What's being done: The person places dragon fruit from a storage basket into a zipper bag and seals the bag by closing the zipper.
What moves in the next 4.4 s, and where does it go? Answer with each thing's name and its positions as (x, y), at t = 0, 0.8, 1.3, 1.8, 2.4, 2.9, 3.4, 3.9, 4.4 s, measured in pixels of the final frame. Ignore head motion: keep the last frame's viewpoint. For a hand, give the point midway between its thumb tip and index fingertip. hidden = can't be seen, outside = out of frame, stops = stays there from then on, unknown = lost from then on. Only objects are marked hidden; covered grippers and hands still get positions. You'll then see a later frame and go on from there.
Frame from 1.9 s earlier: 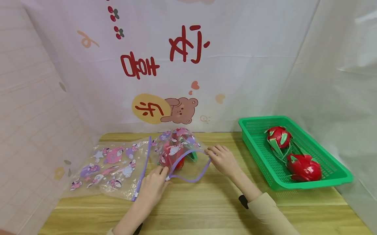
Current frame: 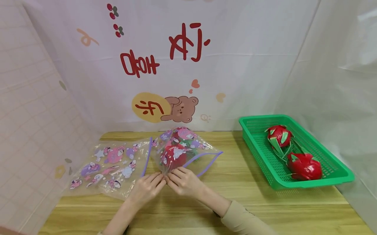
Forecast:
printed clear zipper bag with purple zip: (183, 152) (183, 151) (183, 151) (183, 151) (183, 152) (184, 152) (184, 149) (182, 147) (178, 146)
left hand: (163, 180) (159, 180) (158, 180) (158, 181) (164, 178) (175, 163) (186, 155) (182, 154) (175, 155)
right hand: (166, 180) (190, 166) (204, 161) (214, 157) (228, 147) (258, 147) stops

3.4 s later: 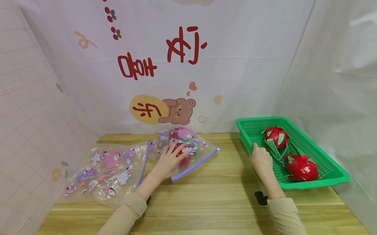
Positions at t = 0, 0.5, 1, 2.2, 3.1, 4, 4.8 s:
printed clear zipper bag with purple zip: (182, 151) (180, 149) (176, 148) (153, 147) (141, 144) (135, 151) (135, 151)
printed clear zipper bag with purple zip: (107, 172) (107, 172) (107, 172) (107, 172) (103, 179) (110, 179) (167, 153)
red dragon fruit: (178, 155) (176, 153) (171, 153) (148, 148) (141, 149) (138, 154) (138, 154)
left hand: (184, 157) (180, 156) (173, 157) (155, 154) (146, 157) (133, 161) (192, 156)

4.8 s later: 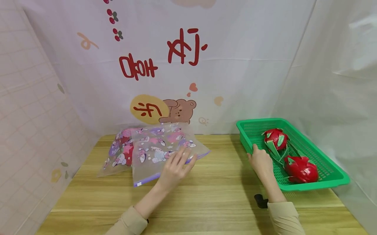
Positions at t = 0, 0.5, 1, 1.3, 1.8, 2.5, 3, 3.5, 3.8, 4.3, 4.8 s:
printed clear zipper bag with purple zip: (164, 150) (185, 154) (193, 162) (194, 162) (196, 161) (199, 152) (202, 151) (206, 154) (205, 153) (203, 153) (200, 154)
left hand: (191, 157) (210, 171) (214, 185) (197, 187) (181, 184) (179, 164) (179, 159) (180, 158) (181, 158) (185, 163) (186, 158)
right hand: (253, 150) (253, 149) (253, 149) (252, 148) (252, 149) (252, 149) (250, 148) (231, 159) (211, 174) (215, 174) (215, 178)

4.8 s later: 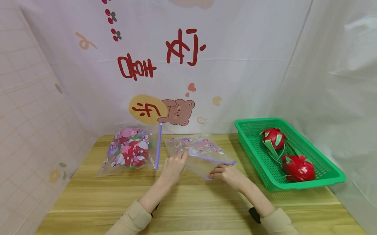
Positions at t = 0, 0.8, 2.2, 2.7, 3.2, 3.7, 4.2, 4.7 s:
red dragon fruit: (299, 168) (299, 168) (299, 168) (299, 169) (298, 169) (299, 168) (296, 154) (275, 147)
left hand: (185, 157) (187, 152) (192, 154) (191, 157) stops
right hand: (214, 178) (211, 177) (282, 144) (295, 157) (293, 160) (293, 158) (292, 145) (269, 139)

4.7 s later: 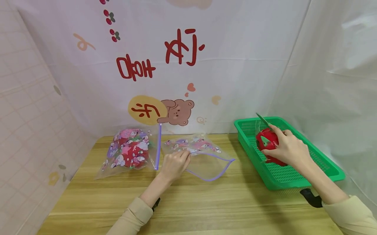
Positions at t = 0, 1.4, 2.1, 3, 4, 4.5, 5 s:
printed clear zipper bag with purple zip: (198, 154) (194, 150) (194, 149) (192, 150) stops
red dragon fruit: (274, 146) (227, 180) (222, 176) (214, 164) (211, 158) (209, 163) (206, 167)
left hand: (189, 156) (185, 149) (186, 149) (193, 155) (194, 158) (194, 158) (195, 163)
right hand: (269, 138) (225, 180) (216, 172) (215, 158) (215, 150) (210, 156) (207, 163)

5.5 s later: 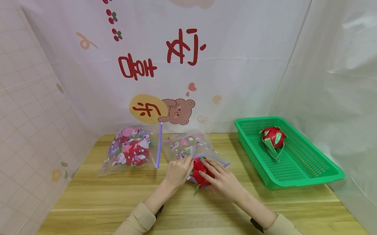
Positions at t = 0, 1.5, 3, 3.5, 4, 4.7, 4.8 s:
printed clear zipper bag with purple zip: (191, 151) (194, 151) (196, 150) (197, 149) stops
red dragon fruit: (203, 171) (200, 157) (200, 150) (199, 149) (200, 147) stops
left hand: (193, 163) (188, 170) (196, 163) (195, 160) stops
right hand: (203, 181) (205, 165) (207, 156) (206, 158) (206, 157) (207, 161) (208, 163)

